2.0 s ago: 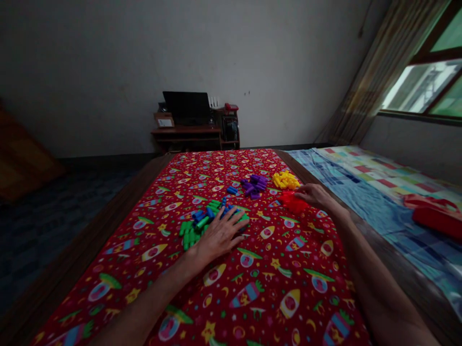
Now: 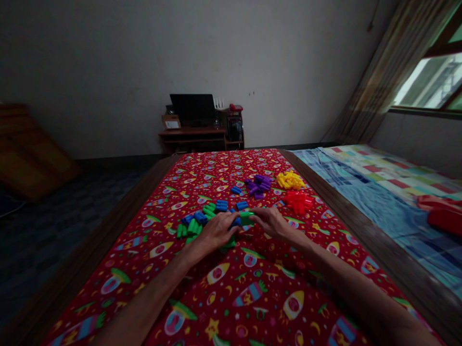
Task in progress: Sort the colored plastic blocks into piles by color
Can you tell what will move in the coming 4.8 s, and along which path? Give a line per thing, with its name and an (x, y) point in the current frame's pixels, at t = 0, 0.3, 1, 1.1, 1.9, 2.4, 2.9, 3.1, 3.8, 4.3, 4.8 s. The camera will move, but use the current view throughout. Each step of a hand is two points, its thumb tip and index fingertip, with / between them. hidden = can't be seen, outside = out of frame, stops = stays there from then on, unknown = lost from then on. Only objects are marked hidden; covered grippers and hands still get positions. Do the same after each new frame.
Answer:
green plastic block: (246, 218) (263, 215) (266, 216) (266, 216) (266, 216) (266, 216) (266, 216) (266, 216) (266, 216) hidden hidden
green plastic block: (209, 210) (209, 210) (209, 210) (209, 210) (209, 210) (209, 210) (209, 210) (209, 210) (209, 210) (209, 209) (240, 200)
left hand: (237, 228)/(241, 217) (226, 216)/(229, 214) (179, 206)/(185, 203) (180, 206)/(186, 204) (180, 207)/(187, 205) (180, 207)/(188, 205) (180, 207)/(188, 205) (180, 207)/(188, 205) (181, 206)/(189, 204) (194, 208)/(199, 208) (193, 207)/(198, 206)
right hand: (251, 217)/(247, 219) (265, 213)/(271, 220) (259, 199)/(258, 191) (259, 198)/(259, 191) (256, 183)/(260, 182) (261, 186)/(256, 177) (256, 190)/(252, 191) (258, 188)/(254, 188) (229, 199)/(229, 201) (208, 214)/(205, 207) (241, 195)/(238, 196)

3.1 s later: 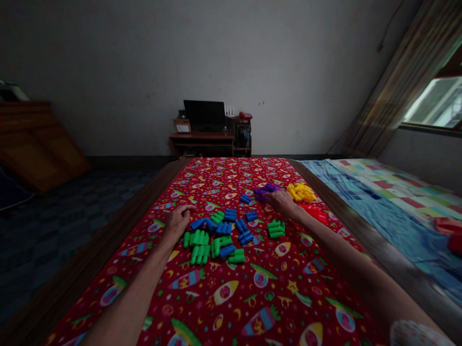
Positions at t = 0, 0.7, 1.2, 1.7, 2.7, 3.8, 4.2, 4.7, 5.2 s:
green plastic block: (217, 217) (217, 217) (217, 217) (251, 210) (273, 220) hidden hidden hidden hidden
green plastic block: hidden hidden hidden hidden hidden (218, 238) (251, 223) (270, 228) (274, 222)
green plastic block: (236, 257) (236, 257) (236, 257) (236, 257) (236, 257) (236, 257) (236, 257) (236, 257) (239, 266)
left hand: (189, 212)/(196, 211) (190, 212)/(197, 210) (203, 215)/(207, 215) (201, 214)/(207, 213) (242, 229)/(244, 215) (212, 242)/(217, 232) (238, 241)/(239, 219) (229, 254)/(240, 246) (223, 240)/(222, 237)
right hand: (269, 199)/(264, 198) (239, 208)/(238, 210) (216, 223)/(213, 215) (254, 206)/(250, 206) (270, 213)/(270, 220) (256, 221)/(255, 225) (253, 222)/(248, 217) (266, 216)/(264, 214) (243, 272)/(235, 265)

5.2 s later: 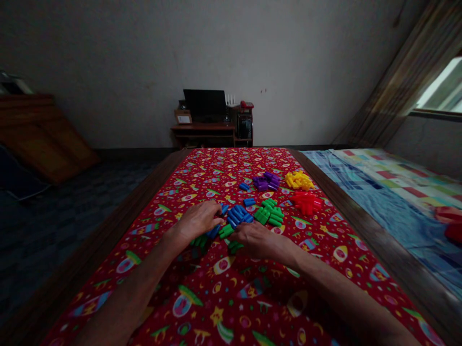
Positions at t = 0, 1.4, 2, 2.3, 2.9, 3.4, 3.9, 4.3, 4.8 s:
green plastic block: hidden hidden (209, 230) (219, 208) (269, 201) hidden hidden hidden hidden
green plastic block: hidden hidden (221, 223) (221, 223) (226, 222) (246, 205) (270, 199) hidden hidden
green plastic block: (189, 221) (189, 221) (189, 221) (189, 221) (189, 221) (189, 221) (195, 224) (203, 206) (241, 203)
left hand: (221, 222)/(221, 220) (211, 233)/(214, 224) (204, 233)/(212, 224) (220, 214)/(225, 206) (221, 222)/(224, 219) (240, 208)/(242, 207) (200, 223)/(203, 216) (206, 204)/(205, 201) (241, 206)/(239, 198)
right hand: (239, 249)/(232, 244) (275, 202)/(276, 207) (255, 212)/(260, 219) (244, 216)/(241, 216) (272, 206)/(269, 203) (248, 210)/(244, 208) (275, 192)/(280, 201) (262, 196)/(263, 202) (245, 205)/(242, 206)

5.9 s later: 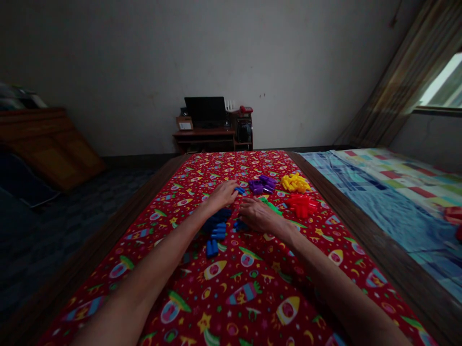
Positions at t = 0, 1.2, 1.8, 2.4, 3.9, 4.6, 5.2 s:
blue plastic block: hidden hidden (247, 236) hidden (275, 237) (300, 244) (300, 244)
blue plastic block: hidden hidden hidden hidden (217, 228) (253, 255) (317, 239)
blue plastic block: hidden hidden hidden hidden hidden (197, 247) (204, 231)
left hand: (237, 194)/(239, 193) (211, 213)/(213, 205) (212, 223)/(217, 212) (218, 230)/(220, 220) (226, 236)/(227, 226) (248, 255)/(250, 252) (211, 233)/(212, 227)
right hand: (244, 217)/(244, 219) (219, 241)/(222, 236) (247, 243)/(242, 236) (274, 238)/(270, 235) (282, 242)/(277, 235) (264, 265)/(254, 252) (317, 231)/(314, 234)

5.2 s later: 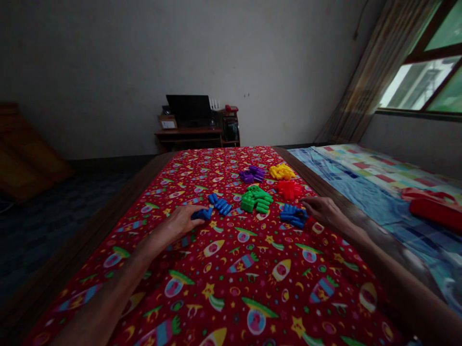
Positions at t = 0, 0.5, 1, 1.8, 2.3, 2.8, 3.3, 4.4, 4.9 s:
blue plastic block: (200, 215) (236, 229) (306, 209) hidden hidden hidden hidden hidden hidden
blue plastic block: hidden (207, 213) (212, 212) (297, 194) (309, 212) (316, 219) hidden hidden hidden
blue plastic block: hidden hidden hidden (226, 210) (226, 210) (217, 209) (281, 209) hidden hidden
blue plastic block: hidden hidden hidden hidden hidden hidden (218, 212) (311, 222) hidden
blue plastic block: hidden hidden hidden hidden (213, 199) (213, 199) (213, 199) (215, 198) (254, 220)
left hand: (205, 219)/(206, 215) (239, 233)/(239, 226) (206, 214)/(212, 208) (223, 214)/(227, 205) (219, 215)/(220, 216) (217, 215)/(221, 206) (220, 217)/(221, 209) (215, 200)/(213, 192) (245, 221)/(241, 217)
right hand: (302, 205)/(300, 210) (248, 230)/(241, 224) (307, 203)/(310, 214) (298, 203)/(293, 197) (299, 199)/(308, 210) (226, 220)/(219, 215) (276, 214)/(274, 209) (311, 225)/(309, 225) (286, 231)/(279, 222)

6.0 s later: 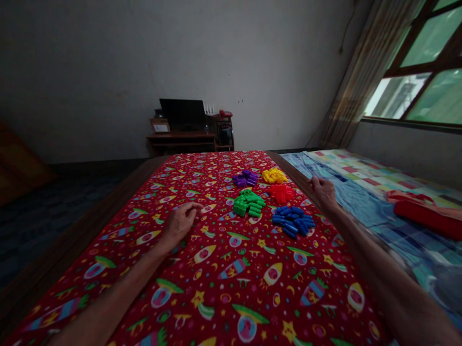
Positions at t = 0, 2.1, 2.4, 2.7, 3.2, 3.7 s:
pile of purple blocks: (245, 179) (245, 179) (245, 179) (245, 179) (245, 179) (213, 173)
pile of yellow blocks: (274, 177) (274, 177) (274, 177) (274, 177) (263, 177) (228, 189)
pile of red blocks: (282, 194) (282, 194) (282, 194) (282, 194) (282, 194) (263, 197)
left hand: (196, 211)/(202, 210) (153, 209)/(142, 199) (154, 209)/(142, 199) unknown
right hand: (310, 175)/(307, 186) (297, 175)/(295, 183) (298, 176)/(295, 184) (296, 159)/(286, 167) (265, 159)/(258, 167) (223, 168)/(215, 178)

